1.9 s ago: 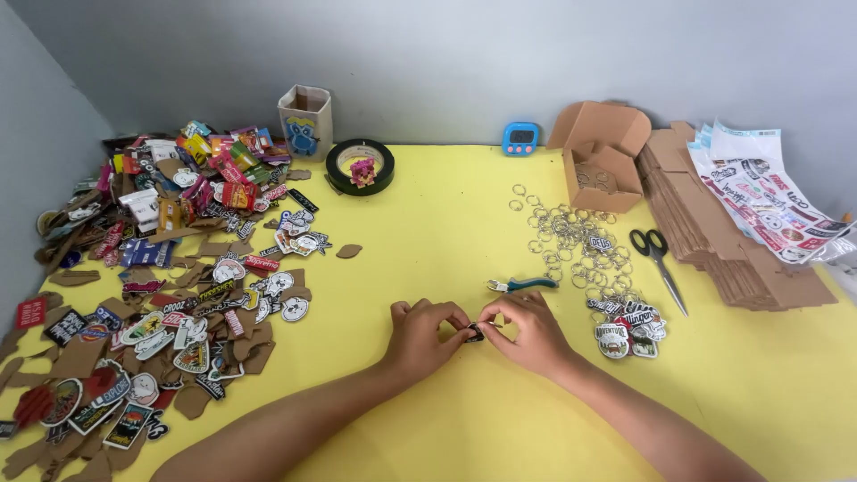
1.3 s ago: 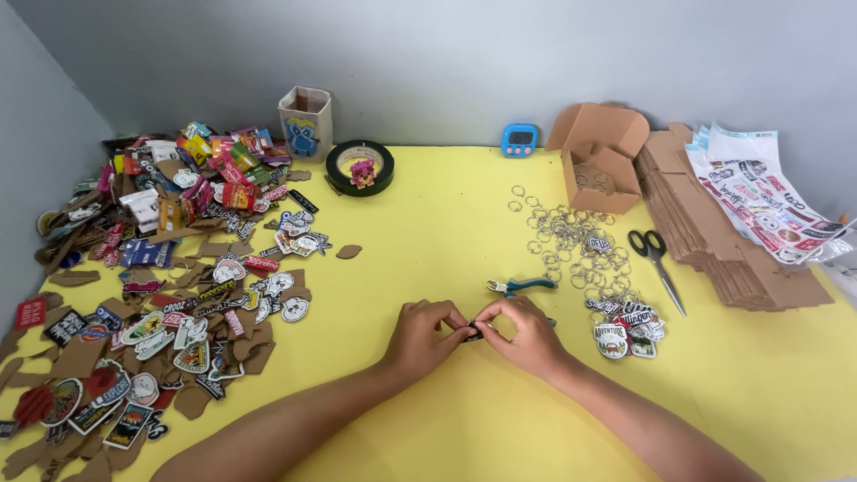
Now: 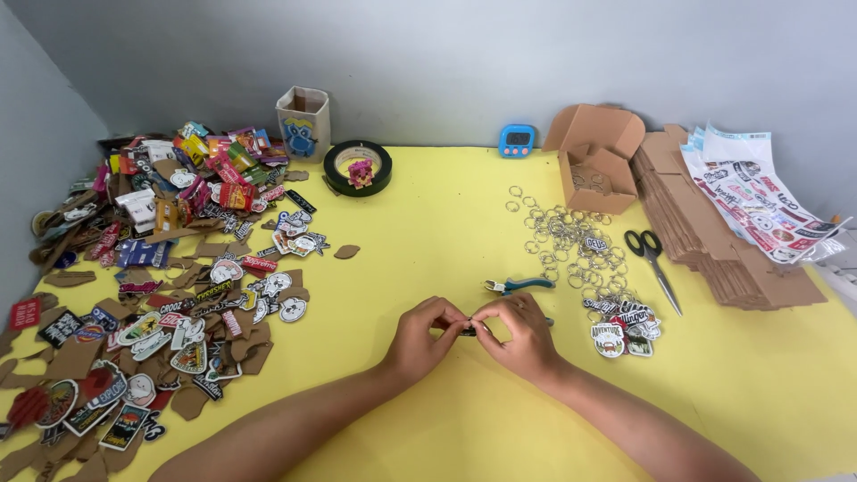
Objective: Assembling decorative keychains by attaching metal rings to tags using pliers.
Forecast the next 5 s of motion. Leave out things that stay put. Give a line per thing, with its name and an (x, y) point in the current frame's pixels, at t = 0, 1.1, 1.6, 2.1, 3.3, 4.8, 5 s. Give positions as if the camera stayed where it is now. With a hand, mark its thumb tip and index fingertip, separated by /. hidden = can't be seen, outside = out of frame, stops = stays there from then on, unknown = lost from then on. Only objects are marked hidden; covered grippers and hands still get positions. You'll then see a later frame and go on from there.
black and white triangular tag with key ring: (467, 329) (471, 328) (473, 331) (474, 331) (472, 332) (462, 343) (462, 347)
blue-handled pliers: (514, 287) (514, 287) (514, 287) (514, 287) (514, 287) (501, 323) (497, 329)
left hand: (466, 325)/(463, 324) (465, 323)/(466, 322) (467, 326)/(467, 326) (468, 328)/(468, 327) (474, 325)/(473, 318) (469, 337)/(471, 334) (470, 342)/(472, 340)
right hand: (476, 319)/(479, 319) (475, 324)/(475, 317) (476, 323)/(473, 315) (480, 326)/(477, 322) (477, 324)/(478, 321) (510, 320)/(500, 311) (505, 326)/(494, 316)

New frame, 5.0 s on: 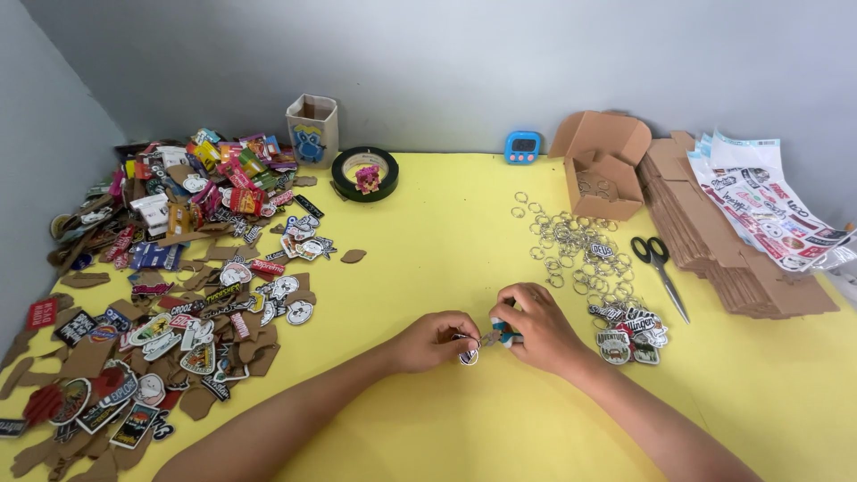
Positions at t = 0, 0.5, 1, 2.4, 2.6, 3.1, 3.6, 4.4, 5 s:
blue-handled pliers: (502, 333) (500, 336) (500, 339) (512, 363) (511, 364) (504, 374) (499, 374) (505, 337) (500, 345)
right hand: (510, 330)/(499, 321) (508, 329)/(498, 321) (511, 330)/(500, 325) (483, 355)/(500, 361) (483, 354)/(499, 361) (484, 350)/(493, 360) (484, 347)/(489, 355) (502, 336)/(502, 326) (495, 346)/(500, 334)

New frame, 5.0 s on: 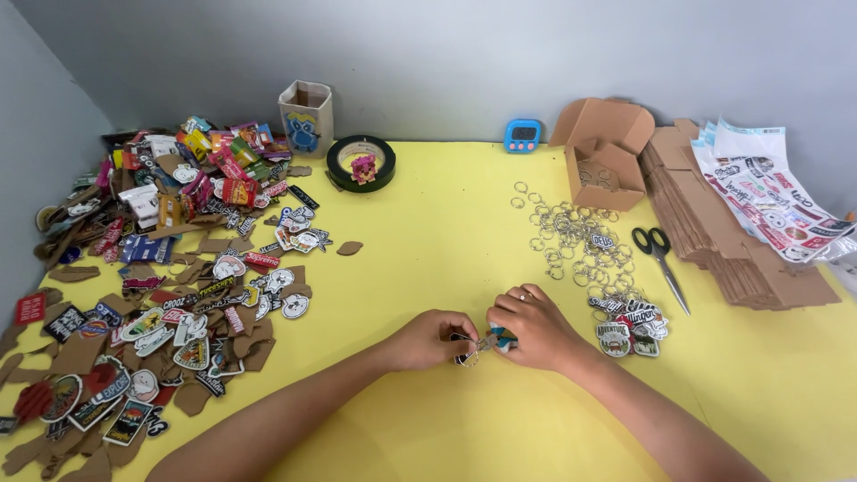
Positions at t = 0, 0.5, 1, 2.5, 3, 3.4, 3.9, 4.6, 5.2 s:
black and white triangular tag with key ring: (463, 352) (463, 351) (463, 351) (453, 307) (460, 310) (465, 322) (472, 320) (622, 296) (606, 306)
blue-handled pliers: (499, 339) (498, 340) (498, 339) (491, 323) stops
left hand: (471, 348)/(472, 345) (471, 348)/(473, 344) (471, 347)/(472, 344) (458, 301)/(459, 296) (466, 306)/(463, 300) (468, 310)/(462, 306) (476, 325)/(470, 307) (469, 323)/(471, 311) (388, 275)/(383, 261)
right hand: (494, 340)/(499, 328) (493, 337)/(503, 330) (493, 335)/(500, 328) (477, 338)/(487, 300) (474, 323)/(475, 322) (478, 321)/(479, 324) (490, 294)/(492, 286) (624, 273)/(613, 270) (525, 332)/(519, 327)

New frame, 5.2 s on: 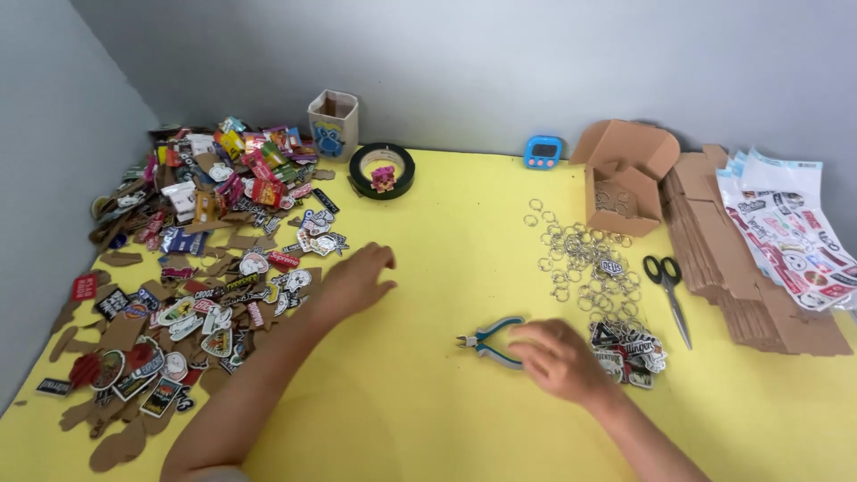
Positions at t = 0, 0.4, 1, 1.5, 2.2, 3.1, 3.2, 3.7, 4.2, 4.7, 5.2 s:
small black tag with white lettering: hidden hidden hidden hidden hidden hidden hidden hidden hidden (241, 261) (435, 291)
left hand: (394, 285)/(390, 271) (216, 261)/(230, 257) (265, 247)/(252, 232) (203, 236)/(224, 224) (224, 225)/(233, 225) (256, 218)/(228, 193) (248, 219)/(231, 201) (210, 216)/(227, 212) (201, 253)/(230, 254) (251, 247)/(264, 248) (437, 302)/(449, 281)
right hand: (518, 351)/(512, 347) (474, 400)/(467, 401) (474, 397)/(468, 401) (474, 396)/(468, 399) (473, 395)/(467, 398) (473, 397)/(468, 400) (473, 398)/(468, 400) (473, 396)/(467, 397) (473, 396)/(467, 398) (472, 395)/(466, 398) (484, 386)/(478, 386)

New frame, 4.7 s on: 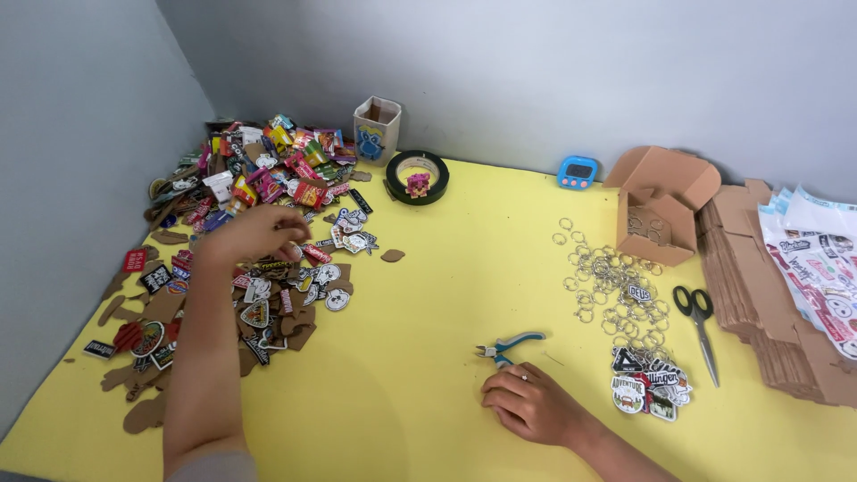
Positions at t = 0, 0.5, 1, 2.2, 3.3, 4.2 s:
blue-handled pliers: (505, 349) (505, 349) (505, 349) (505, 349) (505, 349) (523, 357)
small black tag with white lettering: (289, 246) (467, 295) (467, 302) (466, 310) (455, 311) (468, 308)
short thin wire: (554, 359) (554, 359) (554, 359) (547, 344) (544, 340) hidden
left hand: (300, 234)/(310, 236) (467, 306)/(481, 286) (461, 313)/(478, 289) (468, 321)/(472, 295) (455, 317)/(476, 302) (469, 315)/(464, 309)
right hand: (493, 401)/(487, 404) (505, 395)/(499, 394) (565, 366)/(567, 352) (553, 344)/(556, 348) (551, 343)/(551, 346) (560, 348)/(543, 338)

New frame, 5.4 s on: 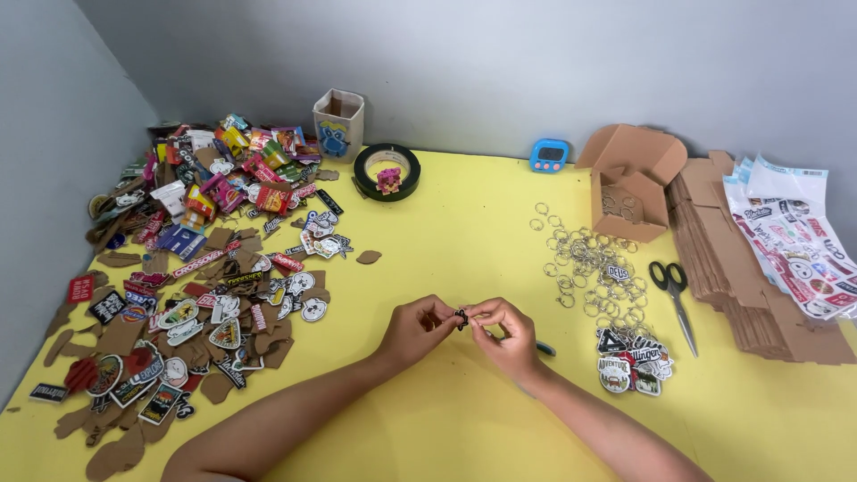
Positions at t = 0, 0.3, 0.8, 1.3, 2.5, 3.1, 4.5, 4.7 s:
right hand: (468, 323)/(479, 329) (470, 322)/(479, 329) (470, 321)/(479, 331) (471, 320)/(478, 331) (466, 315)/(473, 304) (467, 315)/(476, 301) (465, 317)/(466, 317) (467, 314)/(466, 317)

